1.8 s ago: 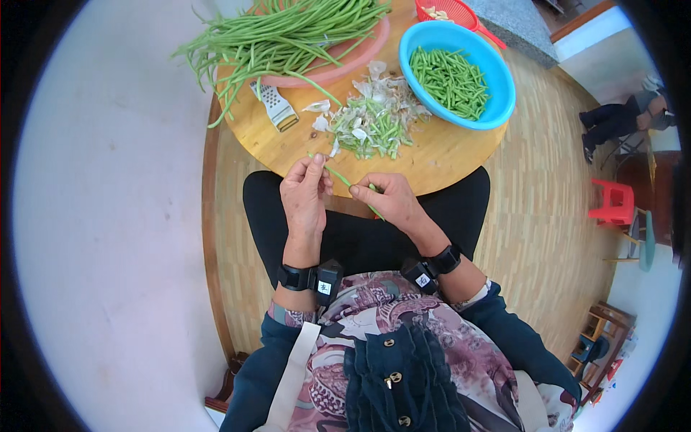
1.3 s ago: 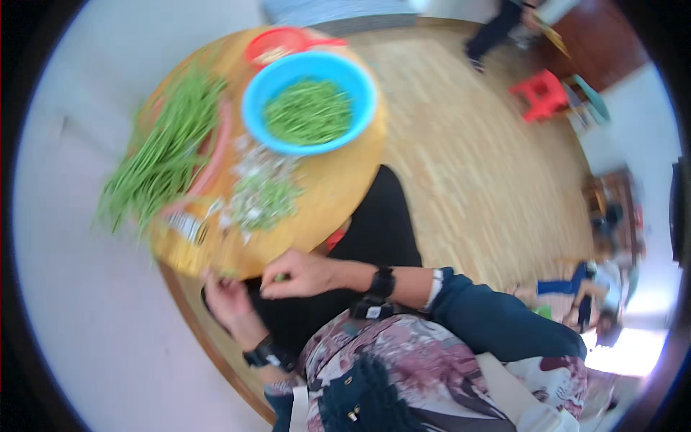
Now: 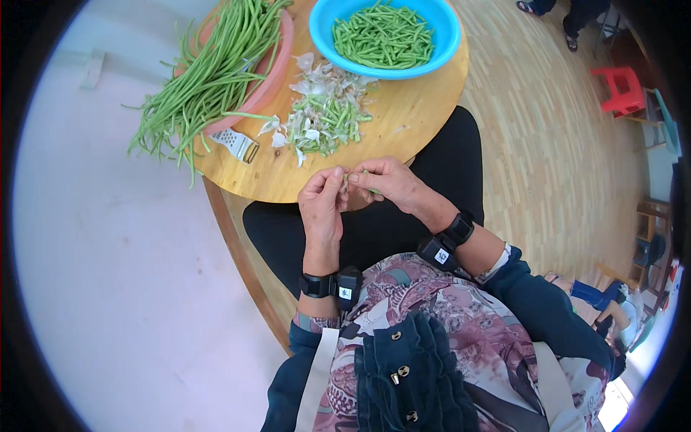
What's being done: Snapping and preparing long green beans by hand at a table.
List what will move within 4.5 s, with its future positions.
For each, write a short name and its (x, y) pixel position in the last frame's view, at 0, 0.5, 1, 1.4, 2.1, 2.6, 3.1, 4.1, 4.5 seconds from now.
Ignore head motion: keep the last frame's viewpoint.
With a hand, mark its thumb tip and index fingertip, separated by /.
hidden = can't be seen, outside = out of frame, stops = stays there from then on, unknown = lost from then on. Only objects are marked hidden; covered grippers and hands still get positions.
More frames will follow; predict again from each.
long green bean: (362, 187) (362, 183) (371, 180) (372, 184) (366, 182) (362, 188) (366, 182) (399, 70) hidden
left hand: (337, 169)/(345, 171) (314, 170)/(328, 170) (340, 169)/(345, 165) (319, 171)/(328, 168) (355, 178)/(348, 172) (345, 176)/(343, 174) (335, 180)/(329, 177) (299, 163)/(299, 158) (305, 131)/(299, 126)
right hand: (353, 178)/(355, 190) (353, 160)/(348, 172) (357, 162)/(357, 173) (359, 162)/(350, 174) (360, 156)/(345, 168) (355, 162)/(341, 174) (362, 156)/(344, 166) (396, 48)/(379, 50) (396, 50)/(396, 43)

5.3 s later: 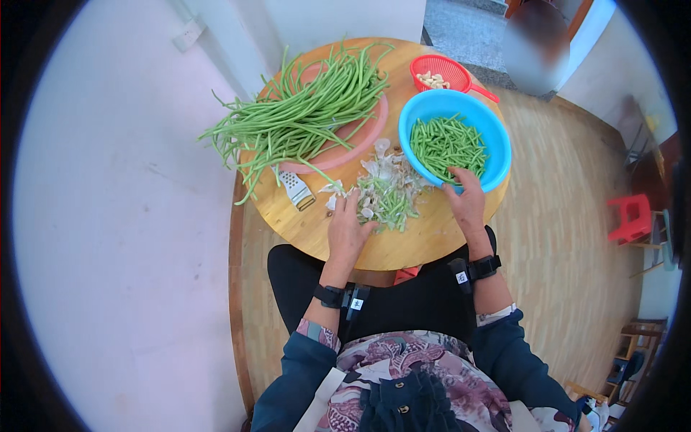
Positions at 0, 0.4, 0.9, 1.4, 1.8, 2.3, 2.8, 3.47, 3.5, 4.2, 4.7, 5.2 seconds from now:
long green bean: hidden hidden hidden hidden (329, 142) (353, 206) (323, 261) (311, 243) (312, 244) (306, 251) stops
left hand: (371, 218)/(360, 200) (373, 224)/(368, 218) (370, 225)/(368, 198) (370, 235)/(368, 200) (368, 232)/(356, 200) (352, 220)/(335, 191) (313, 226)/(312, 221) (268, 233)/(279, 233) (266, 234)/(276, 234) (261, 236)/(271, 240) (261, 234)/(273, 246) (261, 236)/(273, 240)
right hand: (447, 186)/(452, 171) (446, 190)/(448, 184) (398, 133)/(398, 127) (345, 88)/(338, 86) (359, 115)/(359, 111) (397, 230)/(397, 225) (367, 308)/(357, 292) (387, 249)/(363, 271) (387, 250)/(363, 272) (384, 257)/(375, 284) (382, 259)/(378, 285) (377, 277)/(370, 283)

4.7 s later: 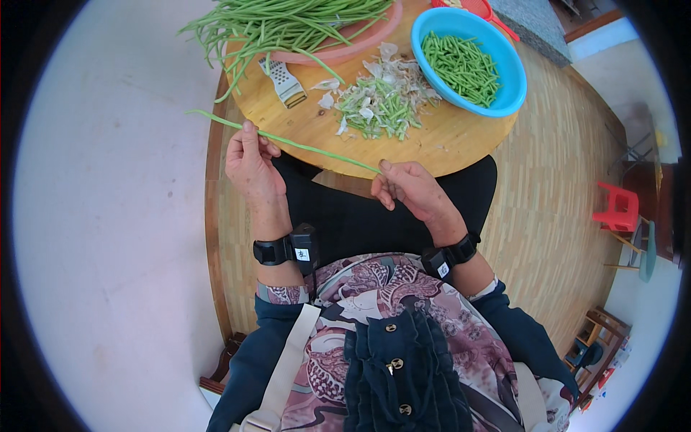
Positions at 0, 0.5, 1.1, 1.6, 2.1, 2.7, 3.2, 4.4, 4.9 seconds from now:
long green bean: (294, 144) (295, 143) (298, 141) (290, 135) (301, 137) (320, 143) (338, 138) (343, 147) (370, 143)
left hand: (244, 124)/(257, 138) (244, 125)/(258, 130) (254, 122)/(269, 126) (267, 123)/(279, 128) (291, 127)/(301, 132) (308, 128)/(316, 137) (322, 130)/(331, 137) (328, 133)/(336, 133) (361, 143)/(368, 140)
right hand: (385, 161)/(376, 192) (377, 183)/(366, 191) (388, 153)/(370, 162) (366, 179)/(364, 189) (359, 206)/(359, 205) (357, 175)/(357, 178) (382, 151)/(374, 159) (373, 166)/(372, 178) (410, 136)/(404, 142)

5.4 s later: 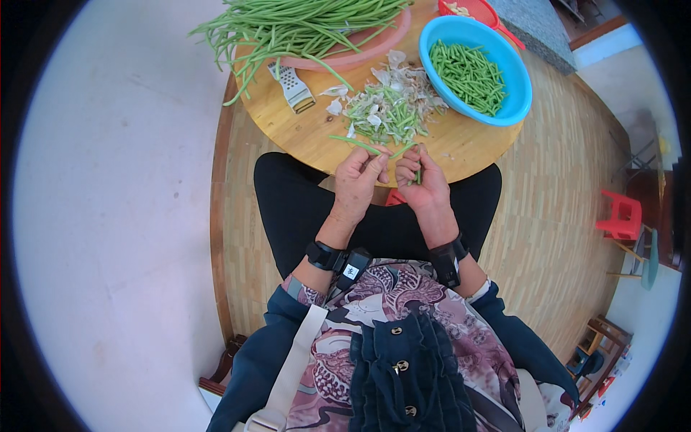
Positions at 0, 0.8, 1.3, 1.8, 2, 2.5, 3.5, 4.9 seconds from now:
long green bean: (387, 154) (374, 164) (381, 157) (362, 160) (378, 171) (390, 176) (394, 173) (460, 115)
left hand: (384, 156)/(389, 156) (372, 159)/(377, 164) (341, 142)/(351, 137) (334, 142)/(342, 141) (353, 148)/(359, 150) (366, 155)/(371, 157) (369, 154)/(375, 154) (352, 163)/(354, 171)
right hand: (424, 144)/(418, 148) (383, 169)/(379, 178) (391, 165)/(392, 174) (440, 143)/(437, 150) (417, 148)/(410, 154) (390, 162)/(387, 173) (398, 156)/(392, 165) (477, 103)/(458, 94)

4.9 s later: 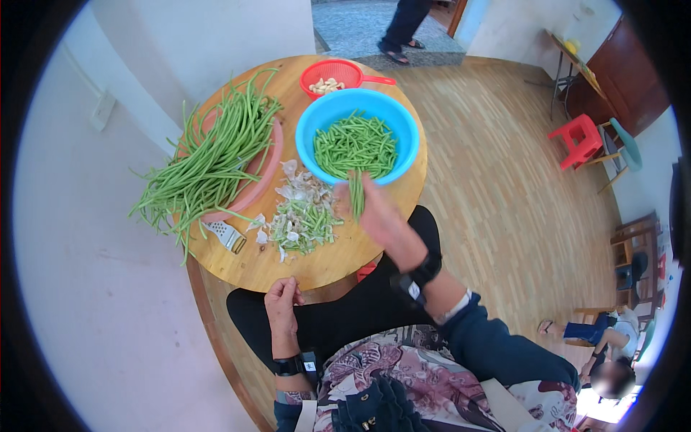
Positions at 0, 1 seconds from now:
left hand: (293, 279)/(298, 284) (261, 266)/(262, 260)
right hand: (364, 176)/(346, 176) (357, 170)/(363, 174)

